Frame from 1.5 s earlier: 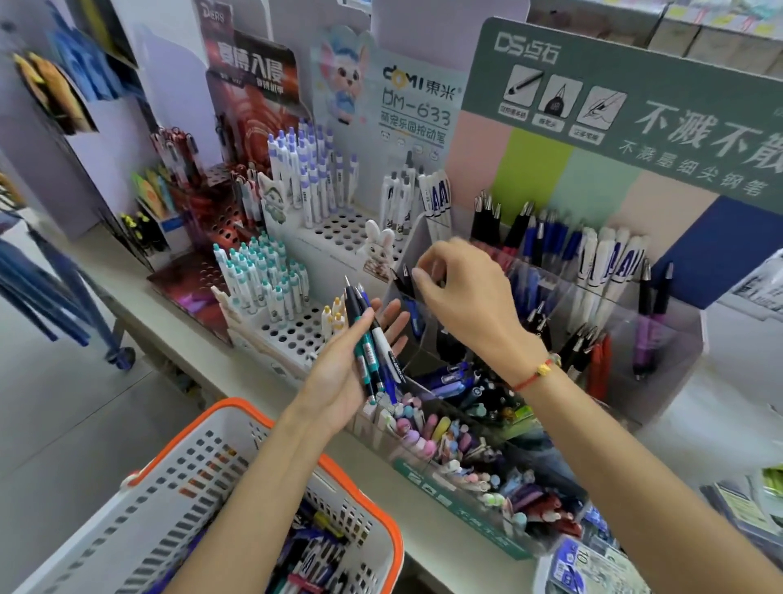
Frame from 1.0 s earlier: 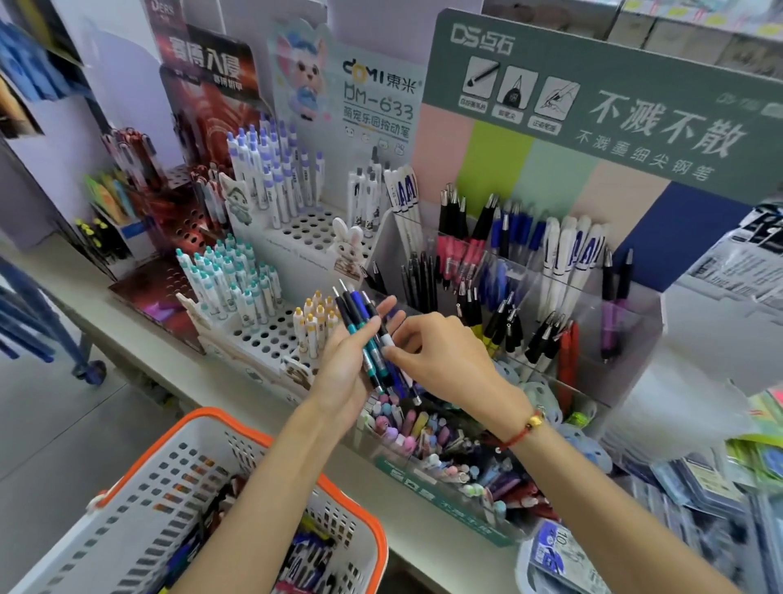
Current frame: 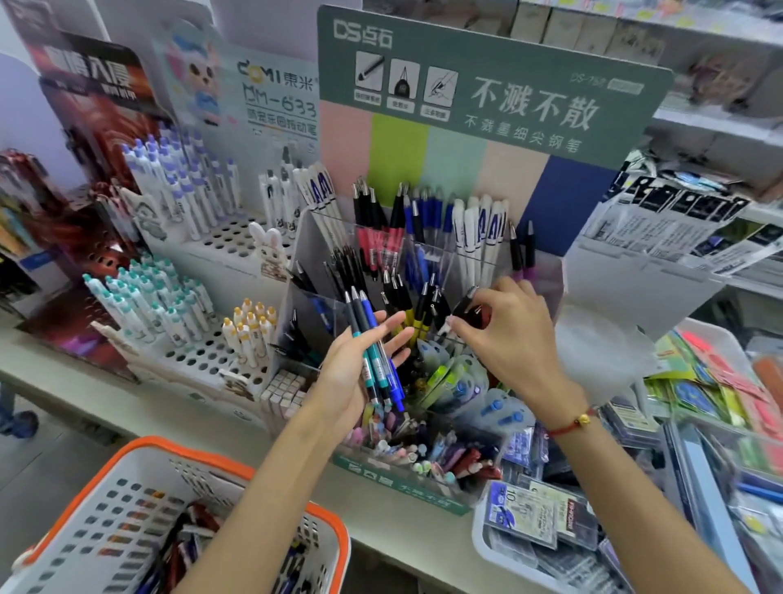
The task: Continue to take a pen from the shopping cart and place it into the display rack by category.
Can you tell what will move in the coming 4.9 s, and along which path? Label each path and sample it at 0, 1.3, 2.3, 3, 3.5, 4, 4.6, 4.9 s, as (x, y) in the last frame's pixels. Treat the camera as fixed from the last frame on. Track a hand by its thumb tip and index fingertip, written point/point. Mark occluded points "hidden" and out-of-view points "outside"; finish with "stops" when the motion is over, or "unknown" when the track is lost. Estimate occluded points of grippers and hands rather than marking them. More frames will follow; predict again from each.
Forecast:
blue capped pen: (382, 349) (467, 222) (410, 233) hidden hidden hidden hidden hidden
teal pen with black grip: (372, 349) (349, 335) (352, 311) (350, 314) (395, 252) (536, 267) (518, 268) (525, 291)
teal pen with black grip: (362, 352) (340, 335) (343, 318) (323, 328) (280, 332) (353, 313) (372, 321) (343, 332)
left hand: (387, 326)/(392, 314) (359, 308)/(378, 298) (364, 296)/(388, 282) (332, 314)/(350, 320) (285, 306)/(303, 300) (359, 300)/(379, 295) (378, 307)/(398, 303) (349, 315)/(370, 313)
right hand: (448, 314)/(465, 312) (500, 202)/(497, 191) (412, 202)/(427, 185) (361, 273)/(362, 281) (418, 237)/(417, 228) (570, 244)/(579, 232) (545, 253)/(557, 242) (552, 273)/(563, 267)

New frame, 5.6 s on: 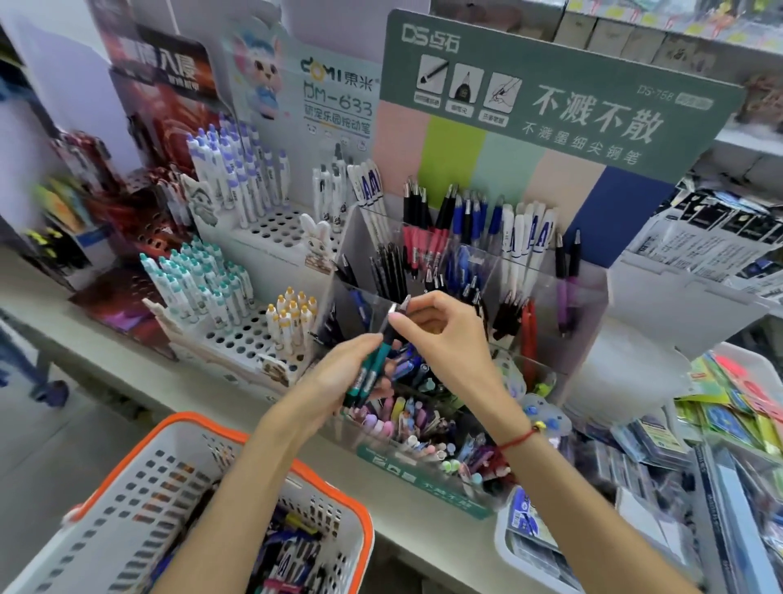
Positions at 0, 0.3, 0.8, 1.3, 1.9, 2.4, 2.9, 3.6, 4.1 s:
teal pen with black grip: (382, 354) (384, 310) (325, 305) (365, 325) (363, 324) (334, 340) (301, 347) (348, 316) (334, 334)
teal pen with black grip: (368, 361) (378, 315) (316, 305) (356, 325) (354, 324) (324, 340) (290, 350) (299, 345) (280, 354)
blue pen with black grip: hidden hidden hidden (467, 229) (478, 218) (403, 230) (371, 281) (364, 283) (360, 285)
left hand: (380, 333)/(401, 344) (387, 291)/(398, 318) (326, 274)/(344, 278) (367, 301)/(386, 307) (366, 299)/(386, 304) (333, 312)/(352, 315) (297, 325)/(320, 321) (305, 325)/(323, 316) (284, 330)/(303, 324)
right hand: (392, 313)/(400, 312) (436, 271)/(437, 266) (509, 188)/(498, 170) (452, 217)/(466, 200) (482, 187)/(486, 183) (427, 212)/(423, 198) (367, 252)/(371, 246) (361, 279)/(365, 261) (337, 320)/(339, 321)

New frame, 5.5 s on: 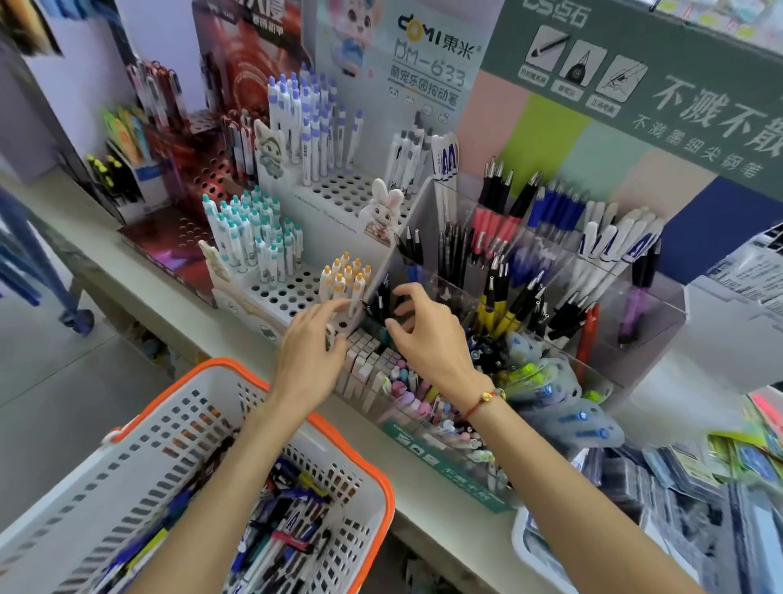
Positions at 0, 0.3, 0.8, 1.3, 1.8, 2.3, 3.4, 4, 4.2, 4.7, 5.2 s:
pink pen with black grip: hidden hidden hidden outside outside outside (153, 576) (166, 551) (182, 525) (160, 576) (167, 549)
blue capped pen: hidden hidden hidden hidden hidden outside (134, 584) (151, 550) (183, 508) (149, 575) (159, 540)
left hand: (341, 329)/(349, 293) (299, 368)/(312, 352) outside outside outside (137, 593)/(162, 576) outside outside outside outside outside
right hand: (386, 316)/(394, 287) (352, 368)/(348, 367) (247, 551)/(277, 551) outside outside outside outside (144, 589)/outside (163, 542)/(182, 566) outside (137, 574)/outside

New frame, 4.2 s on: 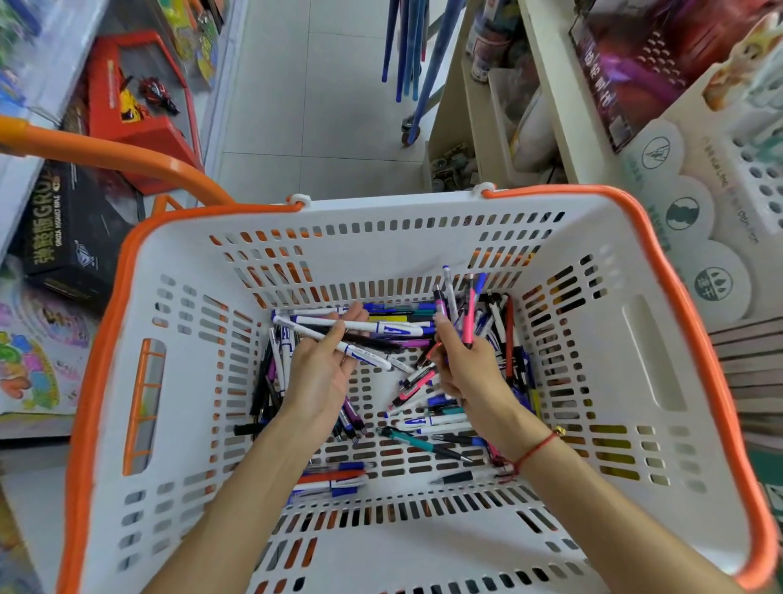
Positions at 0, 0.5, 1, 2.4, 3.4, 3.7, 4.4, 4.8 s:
pink pen with black grip: (469, 318) (428, 339) (446, 325) (451, 337) (446, 356) (426, 351) (447, 349) (464, 320)
white pen with blue markings: (361, 326) (347, 321) (369, 317) (412, 377) (320, 332) (304, 320) (382, 377) (351, 355)
white pen with blue markings: (334, 344) (322, 341) (343, 338) hidden (310, 344) hidden hidden hidden
white pen with blue markings: (450, 300) hidden hidden hidden hidden hidden hidden (451, 371)
slim black pen: (367, 342) (356, 333) (374, 324) (381, 440) (361, 319) (321, 314) hidden hidden
purple pen with black grip: hidden hidden hidden hidden (414, 344) (404, 365) (429, 415) (365, 380)
blue capped pen: (475, 306) (417, 329) (441, 312) (430, 332) (431, 338) (412, 350) (432, 325) (442, 313)
left hand: (343, 322)/(354, 308) (335, 317)/(351, 299) (359, 318)/(378, 304) (438, 410)/(441, 404) (342, 318)/(364, 313) (333, 311)/(340, 343) (418, 410)/(399, 421) (382, 356)/(388, 378)
right hand: (437, 317)/(438, 351) (390, 347)/(379, 367) (412, 319)/(391, 338) (418, 384)/(456, 389) (393, 365)/(397, 382) (404, 363)/(403, 384) (432, 371)/(441, 374) (440, 336)/(444, 347)

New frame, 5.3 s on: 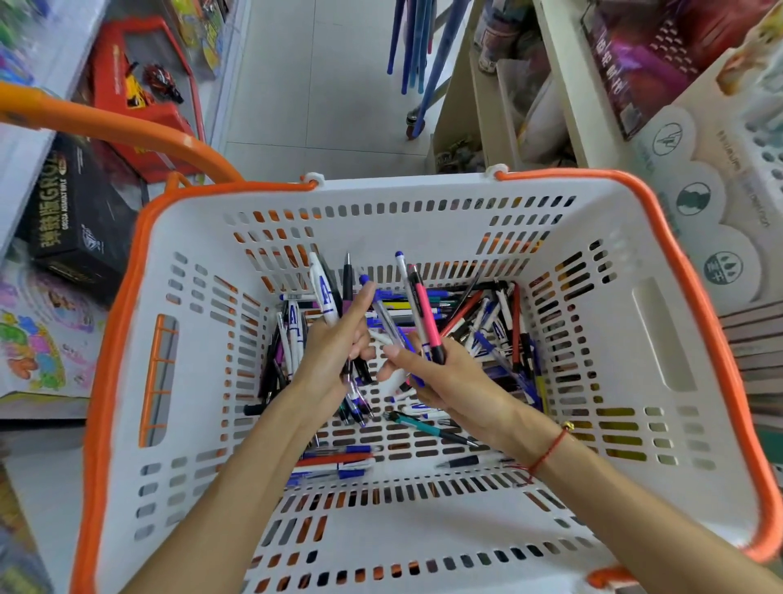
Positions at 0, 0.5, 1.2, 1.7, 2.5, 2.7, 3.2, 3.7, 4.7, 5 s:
pink pen with black grip: (427, 315) (443, 306) (428, 333) (445, 336) (442, 400) (470, 405) outside outside hidden hidden
white pen with blue markings: (328, 306) (336, 307) (315, 291) (372, 333) (398, 346) (438, 333) outside outside outside outside
white pen with blue markings: hidden hidden (307, 296) (363, 339) (567, 319) (657, 310) outside hidden hidden hidden
white pen with blue markings: (411, 300) (428, 292) (405, 337) (423, 385) (406, 353) (477, 335) outside outside outside outside
purple pen with black grip: (351, 312) (360, 328) (354, 369) (350, 401) (352, 413) (376, 411) (698, 363) outside outside outside
blue capped pen: (389, 326) (413, 310) (347, 345) (369, 391) (500, 384) (547, 381) (712, 372) outside outside outside
left hand: (373, 282)/(359, 341) (358, 292)/(377, 301) (332, 288)/(350, 306) (412, 347)/(407, 372) (437, 352)/(423, 385) (483, 355)/(455, 395) outside outside outside unknown
right hand: (388, 347)/(385, 370) (419, 317)/(410, 336) (419, 346)/(399, 355) (440, 362)/(432, 374) (439, 392)/(455, 411) (491, 397)/(503, 403) outside outside unknown

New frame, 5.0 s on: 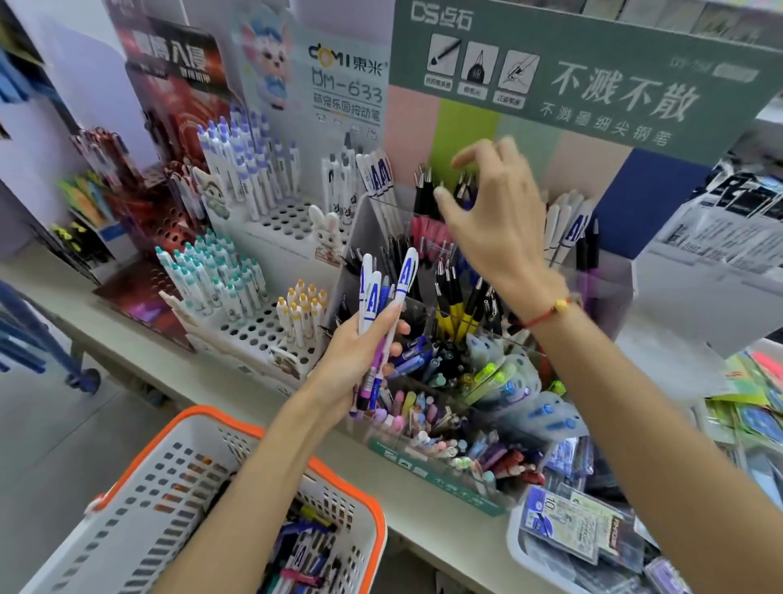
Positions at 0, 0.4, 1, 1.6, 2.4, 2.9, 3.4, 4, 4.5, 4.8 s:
white pen with blue markings: (395, 306) (408, 271) (394, 170) (382, 187) hidden hidden hidden hidden hidden hidden
white pen with blue markings: (369, 318) (363, 298) (340, 288) (352, 246) (375, 191) stops
white pen with blue markings: (365, 300) (355, 282) (333, 278) (339, 279) (347, 280) (370, 240) (404, 204) (404, 211) stops
slim black pen: hidden hidden hidden hidden (355, 292) (350, 294) (345, 295) (389, 280) (418, 279) (406, 280)
purple pen with black grip: (373, 361) (372, 347) (350, 324) (366, 313) (357, 304) (367, 308) (358, 303) (389, 317) (363, 328) (370, 332)
blue capped pen: (379, 355) (379, 341) (356, 318) (357, 312) (360, 304) (366, 326) (355, 295) (384, 327) (355, 315) (363, 313)
left hand: (404, 300)/(409, 307) (388, 283)/(403, 296) (367, 267)/(373, 275) (384, 256)/(383, 265) (357, 269)/(391, 274) (384, 269)/(396, 264) (363, 278)/(387, 267) (406, 298)/(420, 289) (367, 312)/(384, 296) (373, 315)/(396, 299)
right hand: (440, 185)/(457, 167) (432, 230)/(413, 233) (407, 131)/(401, 146) (355, 225)/(373, 243) (357, 140)/(376, 140) (355, 191)/(375, 212) (392, 151)/(404, 158) (393, 220)/(382, 245) (415, 247)/(426, 249) (401, 245)/(410, 235)

